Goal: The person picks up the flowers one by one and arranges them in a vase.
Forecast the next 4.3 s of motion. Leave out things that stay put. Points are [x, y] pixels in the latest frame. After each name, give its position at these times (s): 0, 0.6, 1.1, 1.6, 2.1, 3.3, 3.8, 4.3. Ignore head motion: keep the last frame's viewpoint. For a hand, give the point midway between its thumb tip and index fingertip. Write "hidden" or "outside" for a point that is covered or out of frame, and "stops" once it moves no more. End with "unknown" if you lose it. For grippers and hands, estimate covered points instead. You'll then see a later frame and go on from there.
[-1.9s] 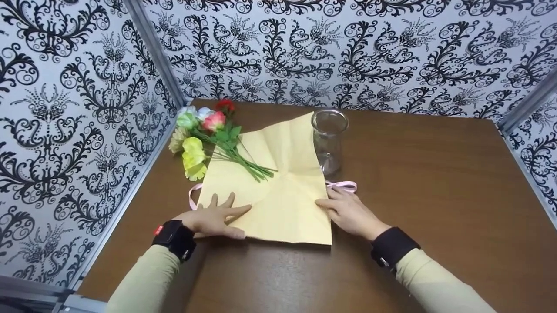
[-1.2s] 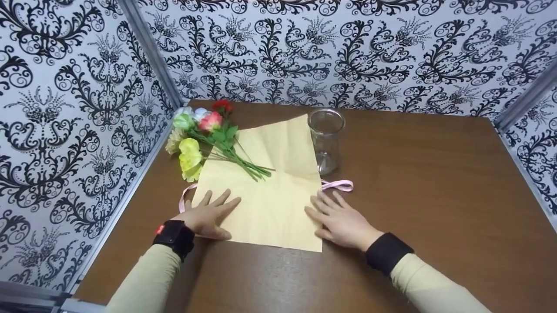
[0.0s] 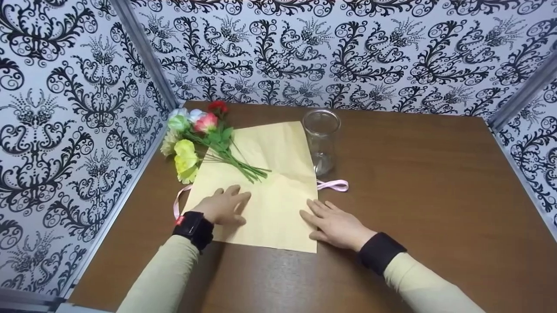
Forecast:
clear glass vase: [320, 142] [320, 142] [320, 142] [320, 142] [321, 142] [330, 150] [332, 158] [333, 161]
left hand: [248, 210] [253, 183] [257, 184] unknown

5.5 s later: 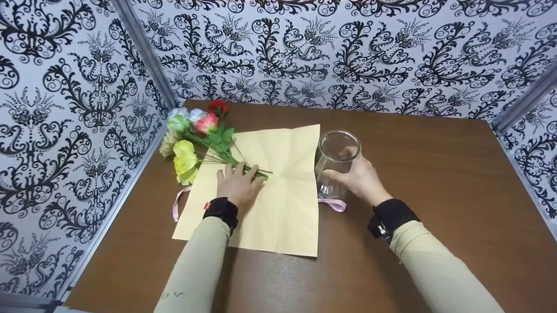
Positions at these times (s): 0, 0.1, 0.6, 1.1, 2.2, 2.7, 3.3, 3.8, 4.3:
red carnation: [224, 123] [224, 123] [234, 128] [247, 138] [262, 153] stops
left hand: [262, 174] [261, 174] [257, 169] [269, 177] [288, 214] [288, 215] [282, 197] [279, 182] [277, 192]

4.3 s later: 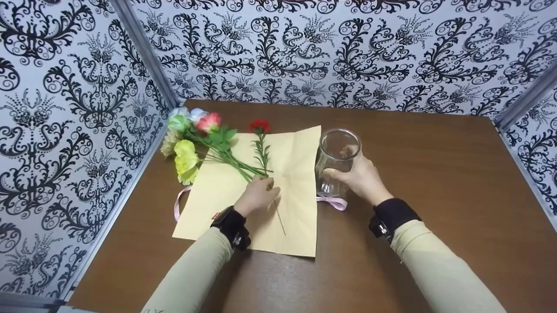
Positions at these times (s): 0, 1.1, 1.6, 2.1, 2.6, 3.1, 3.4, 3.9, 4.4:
red carnation: [263, 155] [272, 144] [271, 149] [263, 157] [267, 162] [261, 159] [262, 157] [254, 153] [227, 142]
left hand: [278, 191] [289, 177] [289, 189] [283, 189] [275, 184] [268, 177] [267, 175] [266, 173] [262, 161]

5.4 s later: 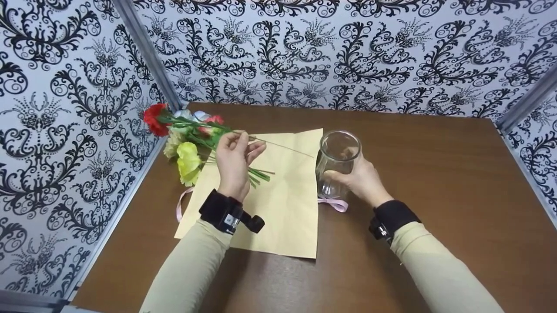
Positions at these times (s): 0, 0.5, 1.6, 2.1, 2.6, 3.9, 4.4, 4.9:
red carnation: [204, 127] [199, 116] [232, 104] [241, 106] [260, 99] [293, 105] [300, 107] [300, 107]
left hand: [247, 135] [249, 126] [283, 123] [293, 126] [308, 132] [320, 143] [310, 146] [284, 148]

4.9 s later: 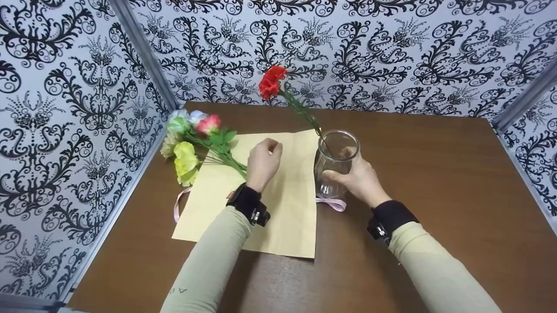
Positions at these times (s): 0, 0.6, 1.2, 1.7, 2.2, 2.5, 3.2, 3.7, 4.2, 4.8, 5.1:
pink rose with leaves: [220, 141] [220, 141] [220, 141] [223, 142] [225, 144] [232, 144] [274, 151] [274, 163] [272, 164] [271, 154] [259, 147]
left hand: [282, 148] [248, 153] [242, 163] [243, 172] [241, 166] [245, 160] [271, 170] [283, 195] [281, 190] [279, 184] [276, 176]

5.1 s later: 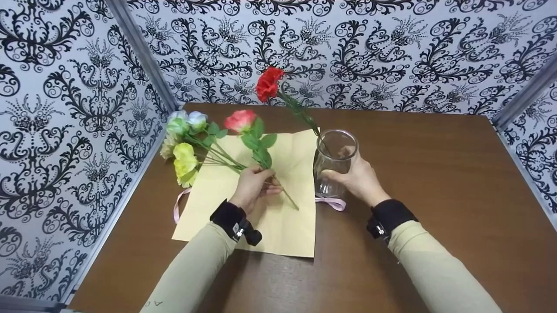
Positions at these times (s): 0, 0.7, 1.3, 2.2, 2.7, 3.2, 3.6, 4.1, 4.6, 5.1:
pink rose with leaves: [258, 147] [246, 138] [230, 127] [247, 104] [276, 99] [297, 101] [302, 103] [299, 104] [308, 96] [313, 95]
left hand: [276, 175] [277, 162] [273, 147] [288, 130] [303, 133] [315, 140] [318, 143] [320, 139] [325, 134] [326, 134]

